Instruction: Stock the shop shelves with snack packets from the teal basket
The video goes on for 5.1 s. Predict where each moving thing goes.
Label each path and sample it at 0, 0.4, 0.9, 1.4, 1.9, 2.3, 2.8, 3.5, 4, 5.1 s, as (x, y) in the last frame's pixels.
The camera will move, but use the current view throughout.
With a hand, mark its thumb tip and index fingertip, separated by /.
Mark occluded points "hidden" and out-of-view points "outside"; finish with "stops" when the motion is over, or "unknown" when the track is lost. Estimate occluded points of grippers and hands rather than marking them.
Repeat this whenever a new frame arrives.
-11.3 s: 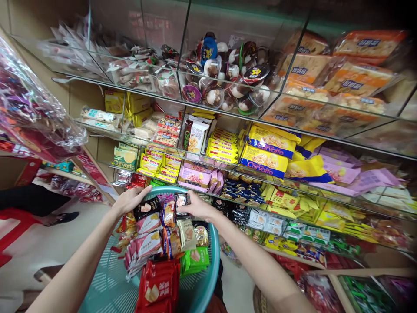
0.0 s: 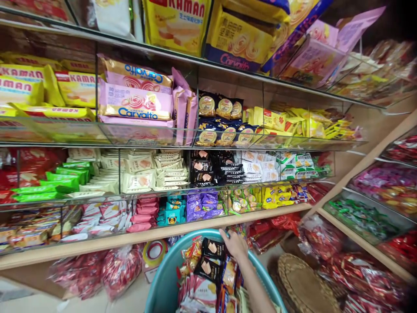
teal plastic basket: (212, 280) (206, 274) (220, 278) (220, 269) (219, 269) (219, 270) (219, 282) (217, 289) stops
black snack packet: (201, 166) (201, 166) (201, 166) (201, 166) (200, 166) (201, 166) (211, 207) (223, 243) (211, 249) (209, 252)
right hand: (222, 229)/(227, 234) (215, 226)/(219, 229) (222, 226)/(222, 229) (237, 190)/(236, 189) (201, 177)/(195, 164) (203, 176)/(197, 165) (214, 210)/(210, 196) (224, 242)/(228, 235) (214, 248)/(220, 241) (209, 269)/(210, 238)

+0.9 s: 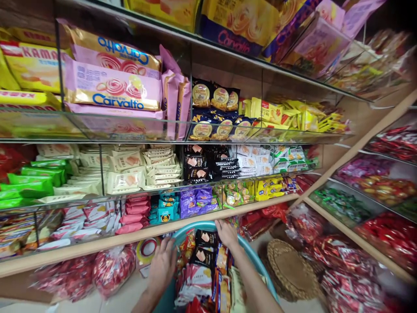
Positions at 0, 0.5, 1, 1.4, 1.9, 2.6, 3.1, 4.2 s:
teal plastic basket: (215, 273) (215, 264) (214, 264) (214, 265) (215, 277) (212, 284) stops
black snack packet: (195, 162) (195, 162) (194, 163) (194, 162) (205, 206) (218, 239) (205, 247) (204, 250)
left hand: (173, 249)/(176, 240) (173, 252)/(176, 246) (171, 254)/(175, 248) stops
right hand: (216, 221)/(216, 224) (232, 187)/(231, 185) (195, 175)/(188, 161) (197, 173)/(190, 162) (209, 210)/(204, 195) (219, 238)/(223, 230) (209, 245)/(215, 237) (204, 266)/(205, 234)

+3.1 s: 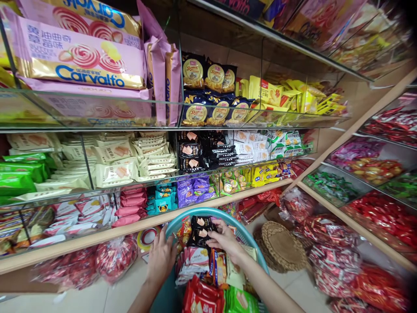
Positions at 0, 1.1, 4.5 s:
right hand: (208, 231)/(213, 223) (203, 251)/(203, 221) (194, 146)/(197, 142)

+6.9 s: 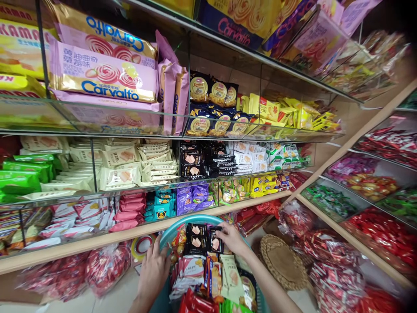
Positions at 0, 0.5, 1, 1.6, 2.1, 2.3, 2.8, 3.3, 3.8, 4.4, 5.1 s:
teal plastic basket: (208, 270) (208, 275) (208, 277) (208, 280) (206, 283) stops
cream wafer packet: (246, 263) (246, 263) (246, 263) (246, 263) (243, 258) (242, 257) (244, 255) (232, 273) (232, 268) (244, 248) (237, 249)
right hand: (216, 232)/(216, 231) (216, 235)/(215, 233) (230, 249)/(232, 235) (232, 270)/(236, 252) (251, 264)/(249, 258) (250, 264)/(248, 261) (253, 268)/(248, 258) (238, 290)/(232, 281) (229, 275)/(238, 251) (248, 256)/(247, 237) (243, 257)/(238, 246)

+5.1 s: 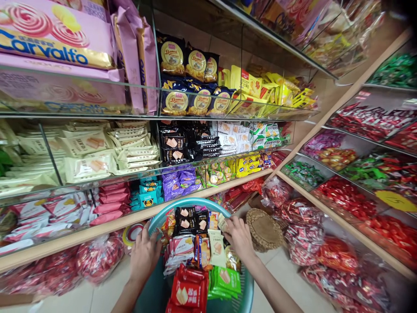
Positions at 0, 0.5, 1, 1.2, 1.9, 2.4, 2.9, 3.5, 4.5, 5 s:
teal plastic basket: (197, 257) (198, 253) (199, 247) (200, 245) (198, 243) (201, 249) (197, 255) (197, 255) (198, 252) (198, 247)
cream wafer packet: hidden hidden hidden hidden (121, 146) (117, 133) (235, 215) (237, 224) (224, 227) (224, 228)
right hand: (229, 231)/(225, 222) (228, 231)/(227, 225) (223, 205)/(217, 201) (182, 173)/(178, 167) (129, 150)/(131, 148) (137, 140)/(137, 139) (235, 206)/(232, 207) (239, 227)/(238, 216) (218, 218)/(219, 216) (225, 218)/(222, 211)

